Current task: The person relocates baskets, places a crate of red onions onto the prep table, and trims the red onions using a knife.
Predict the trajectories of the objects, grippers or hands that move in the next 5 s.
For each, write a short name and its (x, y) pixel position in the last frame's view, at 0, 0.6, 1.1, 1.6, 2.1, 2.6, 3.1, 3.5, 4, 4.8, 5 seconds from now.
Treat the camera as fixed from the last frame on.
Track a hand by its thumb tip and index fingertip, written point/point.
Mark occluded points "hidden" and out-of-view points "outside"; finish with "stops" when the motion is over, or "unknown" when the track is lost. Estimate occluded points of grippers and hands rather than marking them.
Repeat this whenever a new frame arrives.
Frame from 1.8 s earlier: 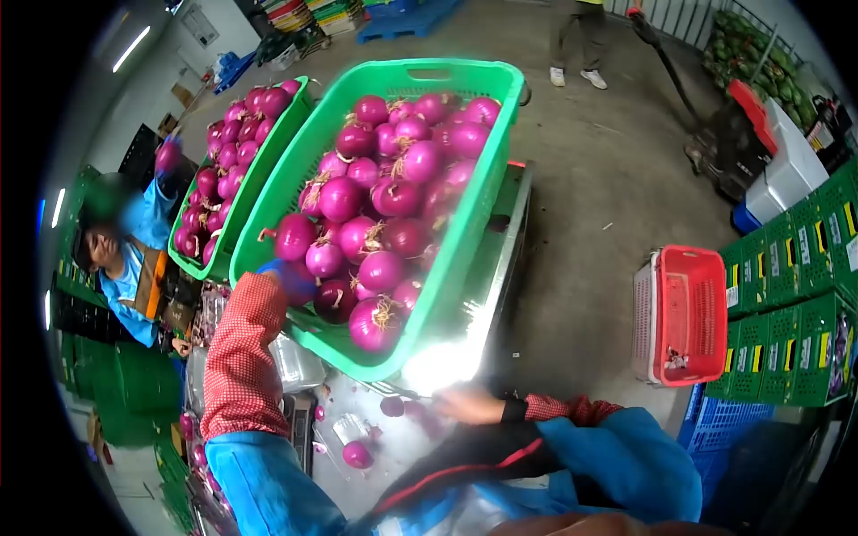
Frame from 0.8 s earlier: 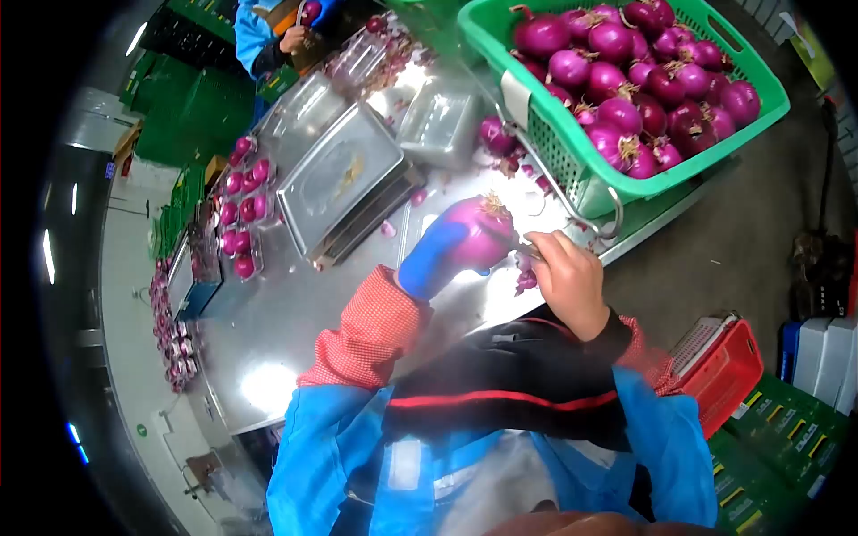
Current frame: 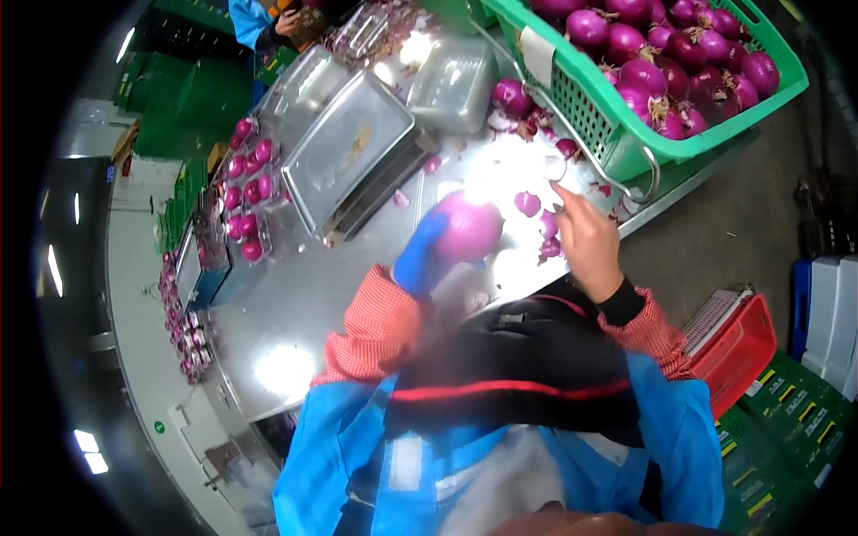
curved knife: (532, 224) (541, 221) (539, 226) (549, 247) (475, 229) (421, 217) (415, 257) (466, 230) hidden hidden hidden
red onion: (466, 228) (472, 237) (489, 257) (490, 254) (408, 209) (366, 261) (247, 289) stops
red onion: (447, 232) (447, 232) (447, 232) (447, 232) (447, 232) (402, 288) (238, 292) stops
clear plastic tray: (453, 219) (453, 219) (453, 219) (453, 219) (453, 219) (399, 272) (245, 291) stops
clear plastic tray: hidden hidden hidden hidden hidden hidden hidden (444, 76) (464, 75) (464, 261) (472, 240)
left hand: (440, 216)/(481, 199) (500, 255)/(484, 198) (507, 274)/(491, 212) (506, 267)/(482, 208) (440, 258)/(423, 234) (400, 284)/(398, 276) (282, 300)/(287, 299) (405, 123)/(400, 103) (486, 103)/(464, 94) (463, 251)/(450, 246) (480, 211)/(469, 170)
right hand: (563, 217)/(557, 188) (534, 231)/(528, 213) (559, 236)/(551, 208) (531, 238)/(522, 224) (455, 208)/(455, 178) (425, 235)/(431, 226) (413, 264)/(416, 252) (472, 255)/(471, 252) (552, 246)/(551, 246) (558, 249)/(558, 251) (554, 248)/(551, 244)

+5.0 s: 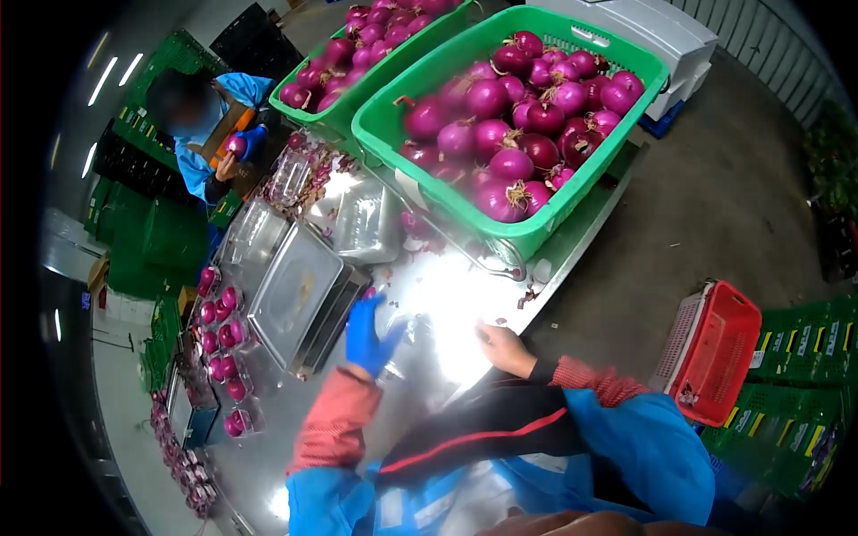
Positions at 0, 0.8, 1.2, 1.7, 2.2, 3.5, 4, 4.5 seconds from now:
curved knife: hidden (518, 291) (519, 309) (427, 324) (425, 326) (434, 311) (442, 342) (433, 345)
red onion: (501, 200) (532, 195) (438, 166) (404, 327) (385, 337) (407, 337) (415, 365) (408, 350)
left hand: (404, 327)/(385, 298) (516, 211)/(524, 194) (414, 148)/(451, 140) (373, 320)/(407, 303) (382, 348)/(371, 309) (408, 352)/(390, 314) (409, 374)/(411, 332) (416, 369)/(397, 318)
right hand: (480, 338)/(477, 335) (518, 307)/(521, 305) (510, 310)/(507, 305) (453, 322)/(433, 303) (448, 331)/(428, 309) (437, 333)/(434, 316) (462, 332)/(441, 318) (459, 340)/(442, 324)

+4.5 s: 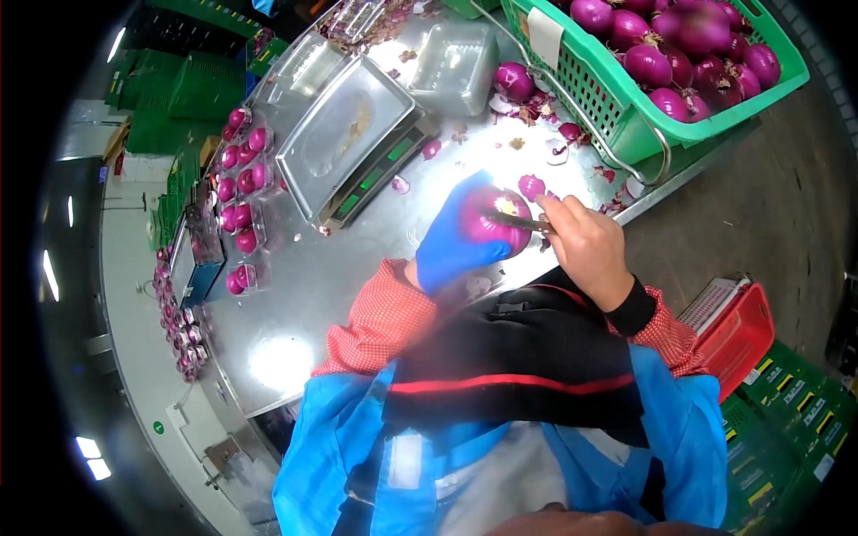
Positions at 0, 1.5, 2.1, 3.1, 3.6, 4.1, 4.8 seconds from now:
curved knife: (526, 224) (562, 202) (606, 195) (529, 186) (528, 194) (526, 235) (551, 200)
red onion: (496, 222) (462, 238) (440, 233) stops
red onion: hidden hidden (589, 9) (485, 174) (473, 201) (484, 192) (504, 209)
left hand: (504, 250)/(489, 178) (464, 239)/(463, 197) (611, 24)/(611, 15) (492, 176)/(503, 147) (476, 219)/(461, 171) (501, 219)/(477, 158) (510, 228)/(498, 184)
right hand: (558, 227)/(547, 202) (560, 209)/(568, 208) (596, 212)/(601, 211) (549, 188)/(541, 162) (541, 202)/(539, 165) (515, 231)/(521, 232) (543, 214)/(539, 193)

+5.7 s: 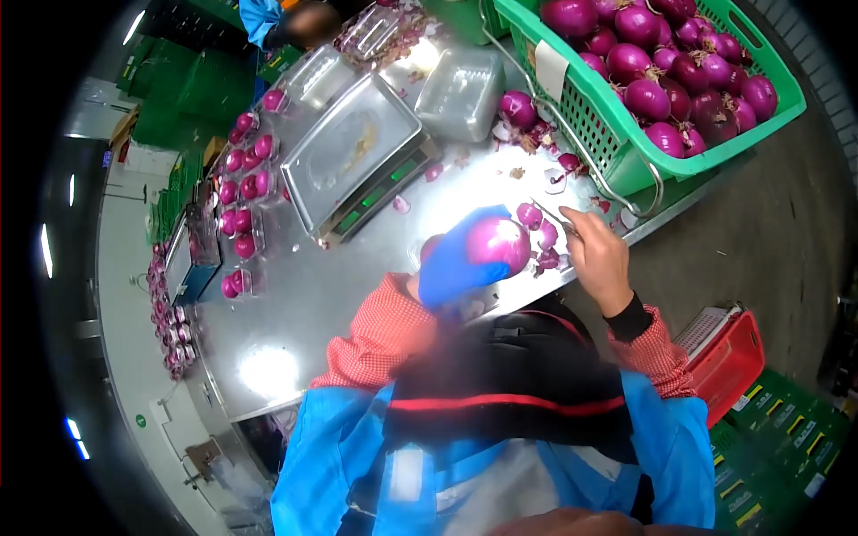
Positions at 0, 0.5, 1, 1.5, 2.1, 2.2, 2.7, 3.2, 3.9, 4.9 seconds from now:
curved knife: (560, 222) (543, 230) (522, 229) (506, 229) (500, 228) (502, 233) (512, 244) (505, 256) (428, 259) (499, 248)
clear plastic tray: (471, 261) (471, 261) (471, 261) (472, 253) (361, 175) (343, 157) (337, 157) (336, 155) (267, 323) (234, 287)
red onion: (434, 251) (434, 251) (434, 251) (447, 257) (341, 188) (328, 170) (327, 168) (328, 166) (264, 325) (229, 287)
red onion: (497, 247) (508, 232) (493, 247) (490, 245) (371, 152) (351, 137) (338, 136) (336, 137) (251, 320) (234, 285)
left hand: (507, 275)/(503, 216) (477, 223)/(500, 215) (403, 244)/(398, 229) (426, 248)/(431, 240) (314, 193)/(323, 187) (302, 177)/(310, 171) (288, 197)/(292, 195) (325, 183)/(323, 182) (277, 330)/(274, 333) (484, 120)/(466, 103)
right hand: (569, 235)/(566, 213) (533, 219)/(518, 219) (487, 262)/(491, 226) (508, 244)/(513, 230) (486, 243)/(485, 245) (487, 251)/(486, 254) (501, 263)/(500, 267) (495, 275)/(493, 280) (424, 276)/(433, 283) (491, 268)/(493, 273)

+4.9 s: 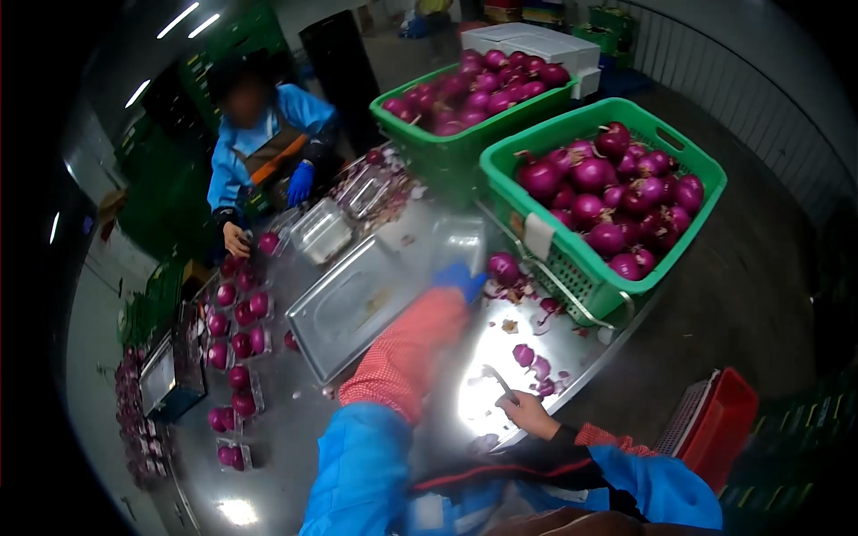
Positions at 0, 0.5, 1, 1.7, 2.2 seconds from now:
curved knife: (504, 386) (547, 357) (550, 359) (582, 345) (584, 359)
clear plastic tray: (459, 245) (461, 251) (448, 373) (447, 391) (447, 391)
left hand: (483, 281)/(464, 266) (480, 262)/(465, 265) (500, 369)/(487, 350) (538, 166)/(529, 161) (526, 175)/(527, 164)
right hand: (500, 403)/(501, 407) (545, 372)/(541, 375) (552, 373)/(547, 374) (583, 359)/(579, 364) (574, 362)/(572, 353)

